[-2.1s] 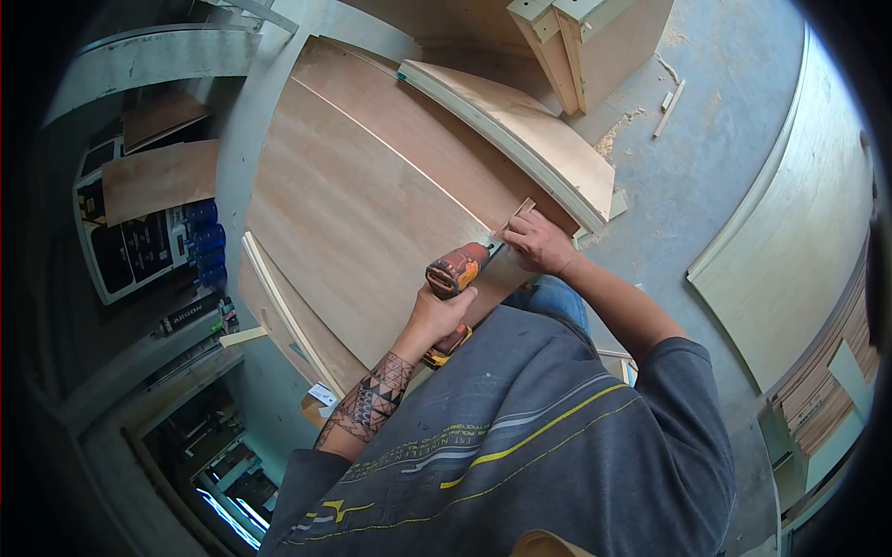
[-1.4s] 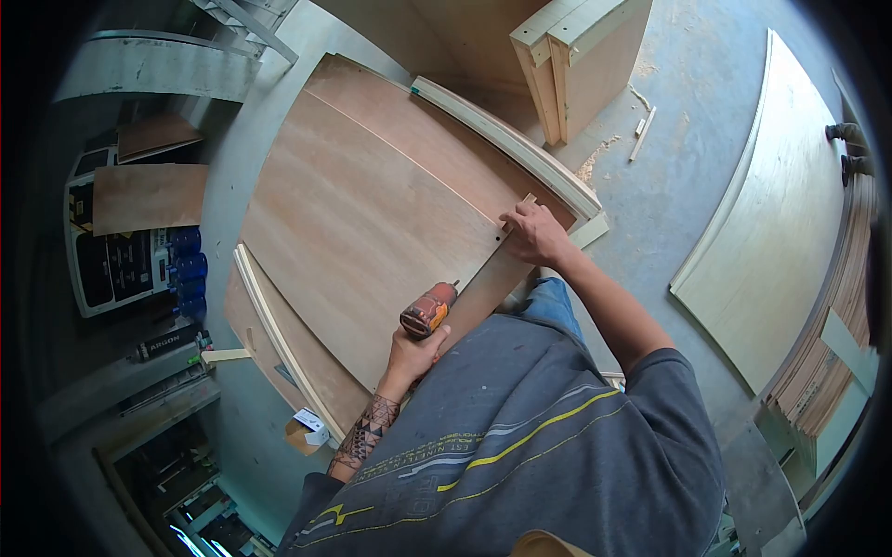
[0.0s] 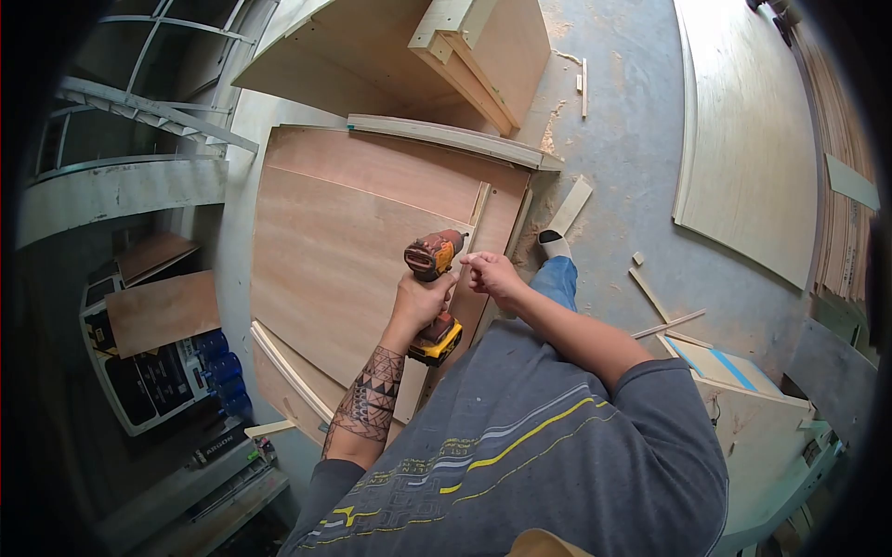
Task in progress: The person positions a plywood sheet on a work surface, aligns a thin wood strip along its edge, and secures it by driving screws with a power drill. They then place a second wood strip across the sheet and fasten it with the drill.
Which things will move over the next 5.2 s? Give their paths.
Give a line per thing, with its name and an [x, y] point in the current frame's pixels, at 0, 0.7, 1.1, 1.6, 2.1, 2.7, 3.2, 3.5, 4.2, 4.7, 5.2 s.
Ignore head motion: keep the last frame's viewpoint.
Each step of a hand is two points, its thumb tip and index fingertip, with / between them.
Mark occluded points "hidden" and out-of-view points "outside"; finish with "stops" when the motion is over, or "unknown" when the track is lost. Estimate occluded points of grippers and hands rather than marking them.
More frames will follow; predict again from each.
red and yellow cordless drill: [433, 256] [437, 256] [442, 255] [436, 247] [427, 252] [433, 271] [433, 267] [432, 268] [428, 280] [424, 271] [427, 270]
small black screw: [464, 262] [465, 243] [467, 248] [464, 252] [463, 239] [462, 246] [465, 242] [463, 247] [457, 257] [462, 244] [460, 243]
left hand: [455, 276]/[450, 286] [459, 275]/[450, 281] [454, 272]/[446, 269] [449, 268]/[442, 275] [442, 275]/[438, 278] [457, 283]/[448, 292] [457, 284]/[449, 292] [455, 284]/[448, 291] [447, 292]/[438, 295] stops
right hand: [469, 257]/[462, 263] [463, 249]/[454, 247] [464, 255]/[456, 258] [464, 252]/[458, 255] [465, 244]/[460, 249] [465, 237]/[457, 244] [464, 241]/[458, 244] [463, 237]/[459, 245] [459, 251]/[455, 259] [474, 255]/[474, 235] [478, 236]/[465, 232]

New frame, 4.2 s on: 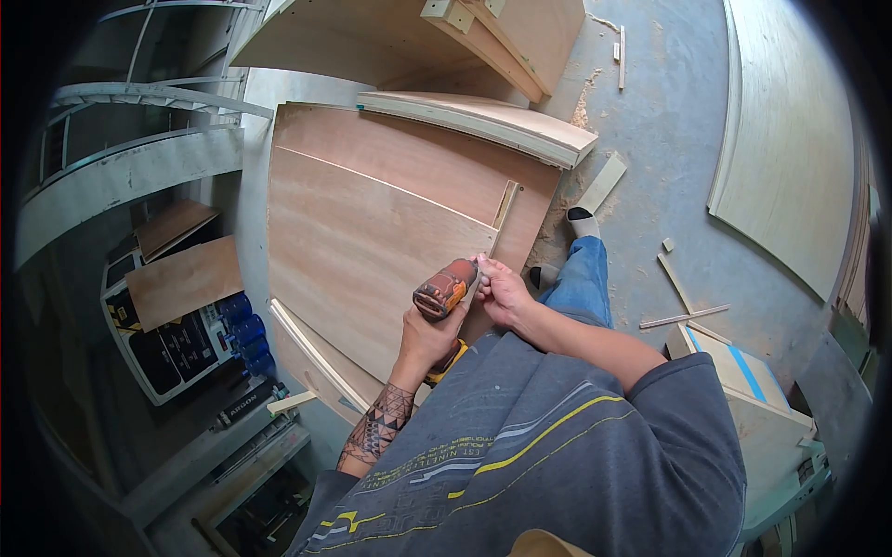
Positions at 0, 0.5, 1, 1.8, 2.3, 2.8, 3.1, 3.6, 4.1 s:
small black screw: hidden hidden hidden hidden [500, 262] [503, 248] [500, 262] [486, 263] [482, 258]
right hand: [480, 254]/[475, 262] [496, 262]/[496, 240] [501, 239]/[486, 234] [501, 238]/[486, 232] [504, 273]/[508, 258] [506, 255]/[513, 250] [501, 252]/[504, 252] [490, 252]/[483, 259] [484, 260]/[476, 262]

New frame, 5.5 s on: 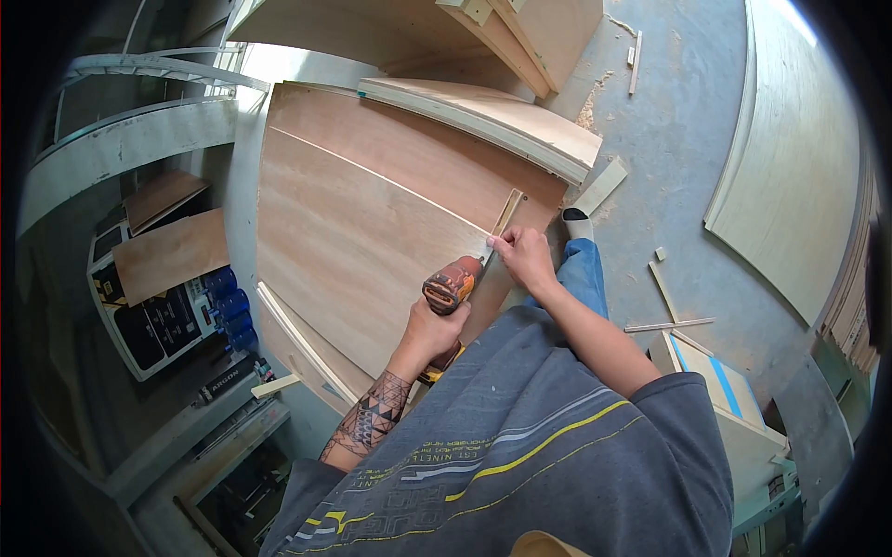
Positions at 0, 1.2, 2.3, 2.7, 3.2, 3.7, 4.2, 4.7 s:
red and yellow cordless drill: [452, 285] [414, 356] [423, 391] [419, 380] [422, 375] [427, 373] [424, 375] [365, 442]
large plywood sheet: [357, 237] [357, 237] [357, 237] [357, 237] [357, 237] [382, 270] [363, 247] [358, 244]
left hand: [465, 303]/[458, 295] [431, 373]/[430, 364] [431, 406]/[429, 399] [426, 395]/[425, 388] [430, 389]/[430, 386] [441, 384]/[442, 382] [439, 381]/[447, 391] [366, 435]/[372, 432]
right hand: [491, 240]/[503, 247] [465, 306]/[470, 297] [436, 359]/[432, 360] [437, 351]/[434, 354] [436, 287]/[436, 270] [447, 240]/[452, 204] [453, 239]/[455, 203] [447, 247]/[427, 221]

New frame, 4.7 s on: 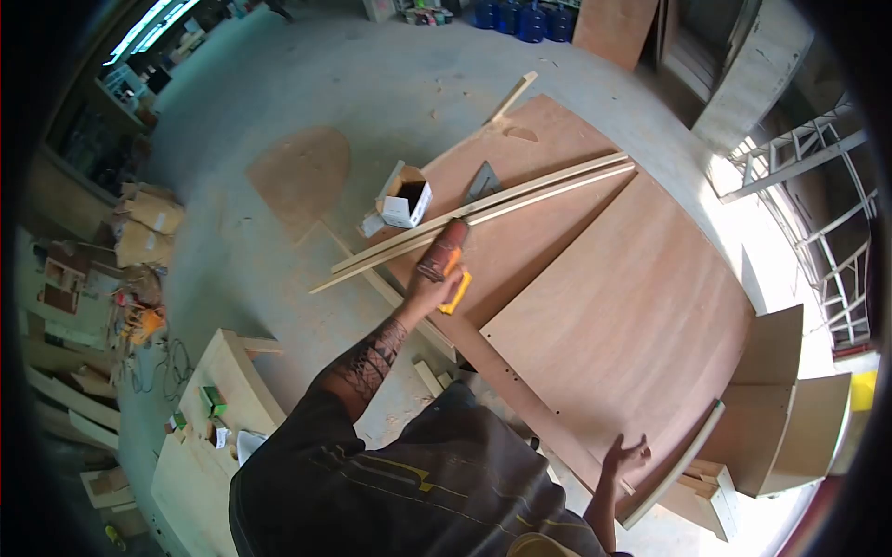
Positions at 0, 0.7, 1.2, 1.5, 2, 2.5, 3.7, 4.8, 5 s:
large plywood sheet: [634, 327] [636, 293] [630, 297] [636, 305] [642, 309] [627, 301] [598, 288] [586, 291] [590, 293]
long thin wood strip: [481, 205] [481, 205] [458, 197] [487, 179] [571, 241] [589, 258] [597, 250] [594, 262] [593, 254]
left hand: [464, 271]/[456, 269] [355, 280]/[333, 250] [309, 244]/[303, 234] [352, 213]/[344, 203] [501, 304]/[496, 305] [517, 321]/[520, 319] [503, 334]/[513, 333] [494, 358]/[502, 358] [493, 364]/[501, 355]
right hand: [620, 437]/[645, 436] [489, 352]/[487, 321] [485, 361]/[491, 343] [486, 367]/[492, 347] [487, 369]/[490, 347] [486, 365]/[490, 338] [484, 363]/[487, 343] [505, 381]/[491, 329] [496, 385]/[489, 341]

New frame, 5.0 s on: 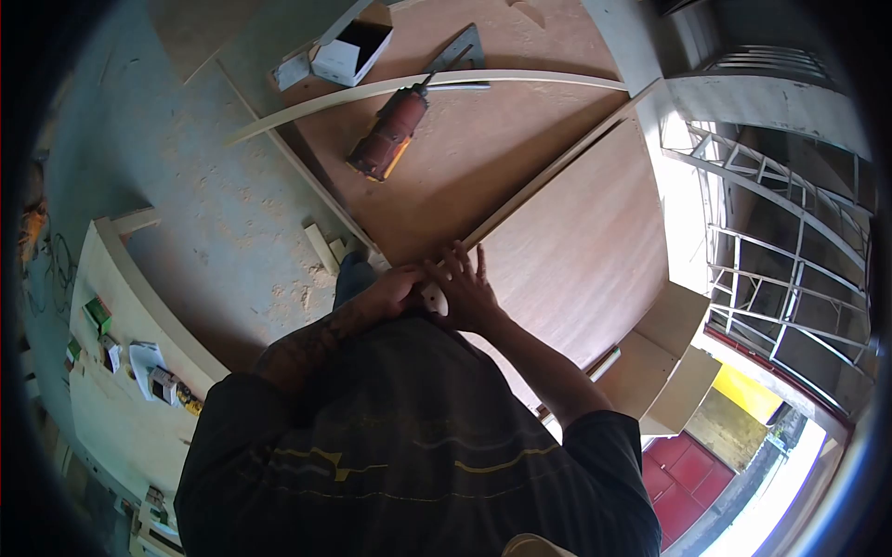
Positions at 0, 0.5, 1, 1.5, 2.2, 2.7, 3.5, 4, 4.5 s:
large plywood sheet: [578, 258] [592, 259] [583, 273] [581, 278] [582, 276] [580, 275] [556, 272] [545, 279] [544, 287]
long thin wood strip: [551, 168] [556, 169] [555, 171] [562, 168] [565, 173] [564, 170] [539, 186] [529, 188] [524, 190]
left hand: [428, 283]/[435, 270] [436, 282]/[443, 267] [429, 271]/[441, 265] [432, 274]/[448, 267] [435, 279]/[447, 273] [436, 280]/[448, 273] [421, 286]/[431, 284] [421, 300]/[413, 287] [416, 300]/[409, 289]
right hand: [431, 311]/[430, 259] [435, 312]/[437, 256] [497, 244]/[502, 205] [497, 240]/[510, 219] [497, 247]/[508, 222] [498, 246]/[508, 223] [452, 276]/[449, 263] [444, 275]/[443, 264] [441, 278]/[438, 266]

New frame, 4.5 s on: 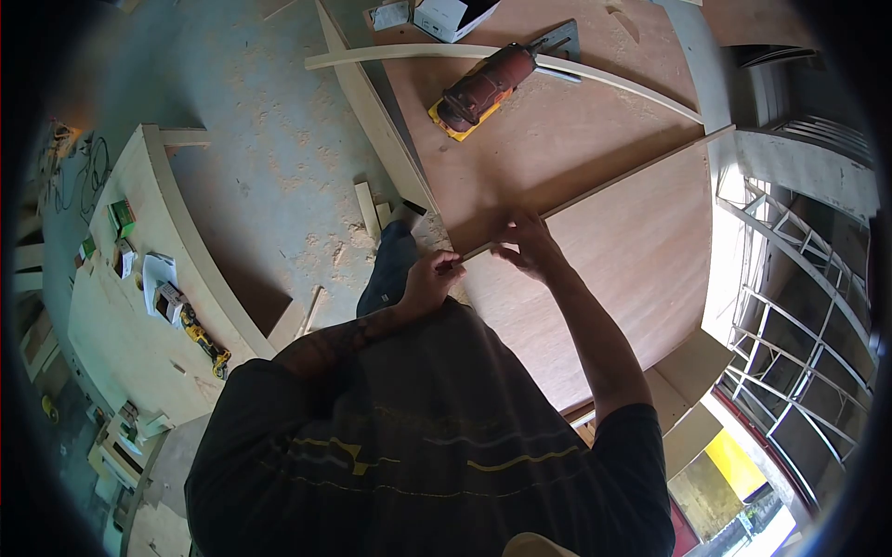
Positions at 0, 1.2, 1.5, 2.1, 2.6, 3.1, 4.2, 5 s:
red and yellow cordless drill: [482, 91] [482, 91] [482, 91] [482, 91] [482, 91] [482, 91] [481, 86] [425, 270]
long thin wood strip: [596, 188] [616, 185] [667, 181] stops
small black screw: hidden hidden hidden hidden hidden [544, 43] [525, 45] [488, 235]
left hand: [463, 271]/[457, 259] [462, 267]/[460, 257] [456, 36]/[467, 22] [477, 3]/[475, 4] outside [565, 36]/[572, 32] [450, 100]/[477, 70] [420, 286]/[423, 269]
right hand: [495, 254]/[495, 240] [495, 252]/[563, 228] [494, 251]/[563, 235] stops

